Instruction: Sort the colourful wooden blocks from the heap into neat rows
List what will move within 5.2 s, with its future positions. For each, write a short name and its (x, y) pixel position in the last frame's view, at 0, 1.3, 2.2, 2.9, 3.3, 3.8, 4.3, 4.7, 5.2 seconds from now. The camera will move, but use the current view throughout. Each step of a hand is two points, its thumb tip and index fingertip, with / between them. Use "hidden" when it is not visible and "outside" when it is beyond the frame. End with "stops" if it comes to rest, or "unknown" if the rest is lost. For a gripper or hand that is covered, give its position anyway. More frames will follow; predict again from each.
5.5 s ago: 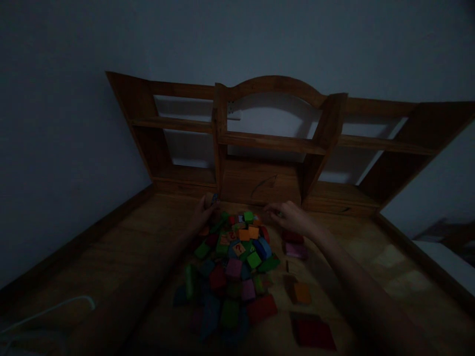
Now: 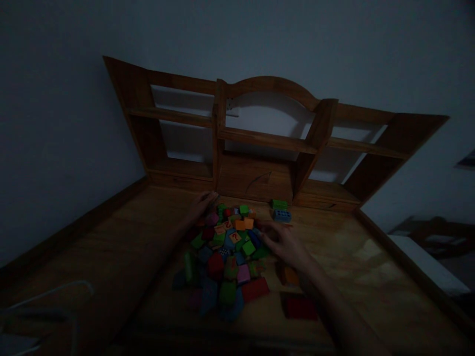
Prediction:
blue patterned block: (258, 233) (314, 208) (297, 216) stops
left hand: (216, 193)/(216, 194) (202, 193)/(203, 192) (207, 194)/(209, 195) (207, 194)/(210, 194) (207, 193)/(210, 194) (229, 207)/(229, 208) (237, 235)/(241, 220) (243, 231)/(249, 216) (246, 228)/(252, 218)
right hand: (263, 234)/(258, 224) (313, 213)/(312, 207) (297, 221)/(294, 214) (296, 221)/(293, 213) (296, 215)/(294, 209) (280, 221)/(277, 211) (261, 243)/(256, 231) stops

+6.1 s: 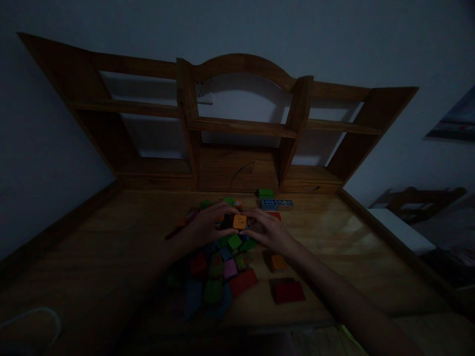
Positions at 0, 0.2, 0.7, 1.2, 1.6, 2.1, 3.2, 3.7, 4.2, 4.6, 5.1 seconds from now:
orange cube block: (240, 222) (241, 222) (290, 237) (292, 262) stops
left hand: (237, 232)/(239, 217) (236, 232)/(239, 212) (214, 203)/(219, 202) (215, 206)/(219, 204) (210, 202)/(215, 201) (205, 203)/(216, 202) unknown
right hand: (243, 235)/(240, 216) (243, 234)/(242, 218) (295, 248)/(293, 237) (297, 271)/(293, 258) (296, 271)/(291, 256) (294, 272)/(291, 258) (301, 268)/(293, 253) (302, 264)/(294, 253) stops

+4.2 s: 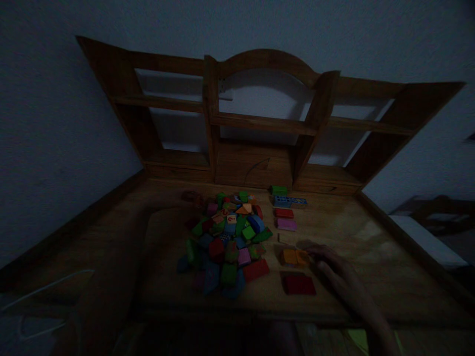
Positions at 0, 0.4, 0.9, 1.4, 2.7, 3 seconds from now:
plain brown wooden block: hidden hidden (204, 201) (214, 183) (262, 217) (311, 220)
left hand: (198, 206)/(202, 204) (205, 210)/(208, 203) (208, 205)/(214, 202) (215, 193)/(214, 180) (249, 223)/(247, 212) (233, 195)/(236, 198)
right hand: (315, 261)/(305, 250) (315, 260)/(306, 251) (316, 260)/(307, 251) (316, 261)/(307, 251) (263, 227)/(262, 212) (318, 230)/(317, 219)

